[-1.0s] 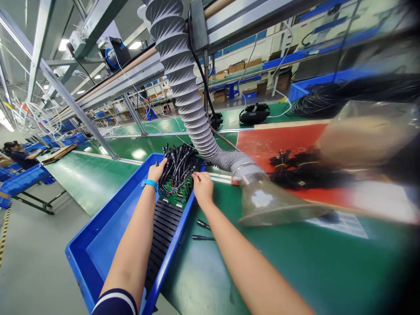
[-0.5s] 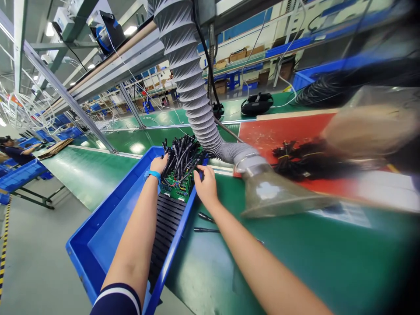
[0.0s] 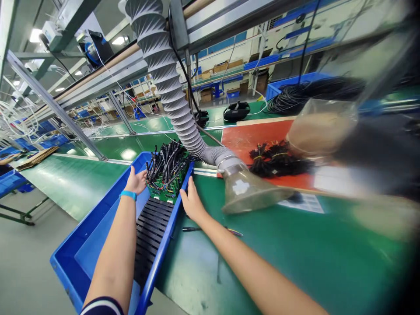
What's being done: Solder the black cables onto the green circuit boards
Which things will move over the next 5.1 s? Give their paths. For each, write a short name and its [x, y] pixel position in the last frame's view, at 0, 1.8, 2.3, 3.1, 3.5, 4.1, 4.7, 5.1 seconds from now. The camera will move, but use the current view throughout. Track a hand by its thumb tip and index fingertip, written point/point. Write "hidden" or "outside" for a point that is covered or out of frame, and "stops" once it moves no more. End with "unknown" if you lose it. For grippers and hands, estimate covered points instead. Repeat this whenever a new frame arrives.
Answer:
yellow rubber band: hidden hidden hidden [257, 312] [255, 301] [253, 298] [259, 309] outside

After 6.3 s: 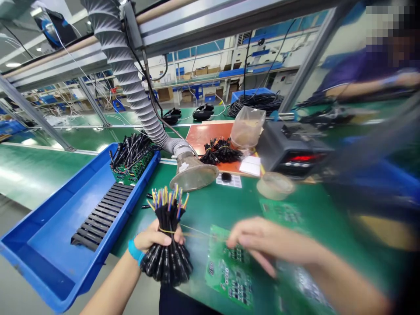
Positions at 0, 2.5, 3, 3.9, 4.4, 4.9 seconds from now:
black cable bundle with yellow and blue tips: [167, 238] [165, 199] stops
black cable bundle with red tips: hidden hidden hidden [207, 263] [208, 267] [208, 275]
yellow rubber band: hidden hidden hidden [204, 252] [208, 260] [211, 282]

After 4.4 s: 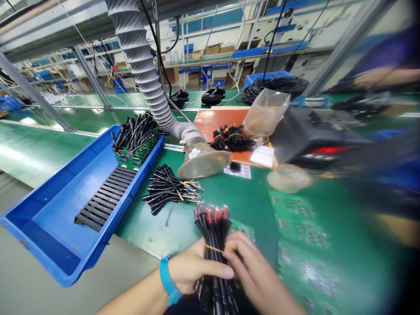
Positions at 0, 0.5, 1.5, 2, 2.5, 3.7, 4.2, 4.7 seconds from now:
black cable bundle with red tips: [214, 255] [215, 264] [181, 239] [168, 217] [169, 219] [172, 214] stops
yellow rubber band: [215, 249] [218, 271] [272, 244] hidden hidden hidden hidden hidden
soldering iron: [367, 192] [367, 192] [367, 192] hidden hidden hidden hidden [323, 257]
black cable with red leads: hidden hidden hidden hidden hidden [185, 204] [213, 241] [231, 231]
left hand: [234, 280]/[231, 250] [235, 304]/[232, 286] [169, 237]/[194, 220] [163, 225]/[176, 201] [165, 226]/[172, 226] [187, 208]/[192, 198] [216, 240]/[234, 237] [235, 240]/[243, 235]
right hand: [228, 253]/[226, 258] [233, 279]/[233, 295] [275, 229]/[271, 231] unknown

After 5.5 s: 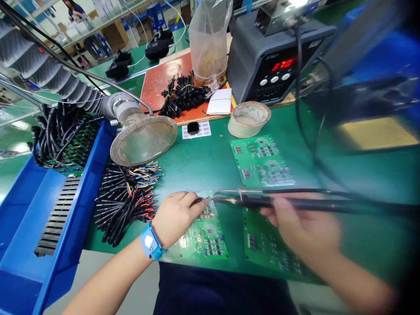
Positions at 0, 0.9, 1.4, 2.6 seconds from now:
right hand: [272, 196]/[270, 199] [277, 200]/[273, 201] [272, 203]/[266, 207] [278, 204]/[272, 203]

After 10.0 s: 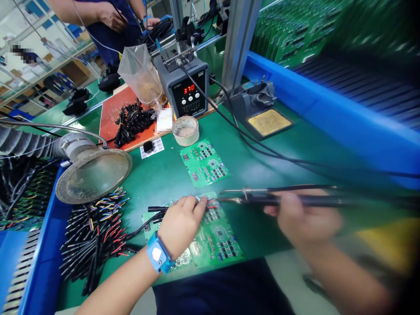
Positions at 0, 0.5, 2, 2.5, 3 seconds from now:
soldering iron: [276, 199] [283, 199] [282, 197] [292, 214] [305, 234]
black cable with red leads: [197, 201] [197, 201] [197, 199] [176, 210] [176, 210]
black cable with red leads: hidden hidden hidden [188, 237] [201, 238]
left hand: [199, 211]/[205, 198] [198, 210]/[205, 198] [196, 209]/[203, 197] [199, 237]/[216, 219] [213, 241]/[216, 227]
right hand: [281, 190]/[273, 194] [291, 190]/[280, 197] [294, 189]/[282, 193] unknown

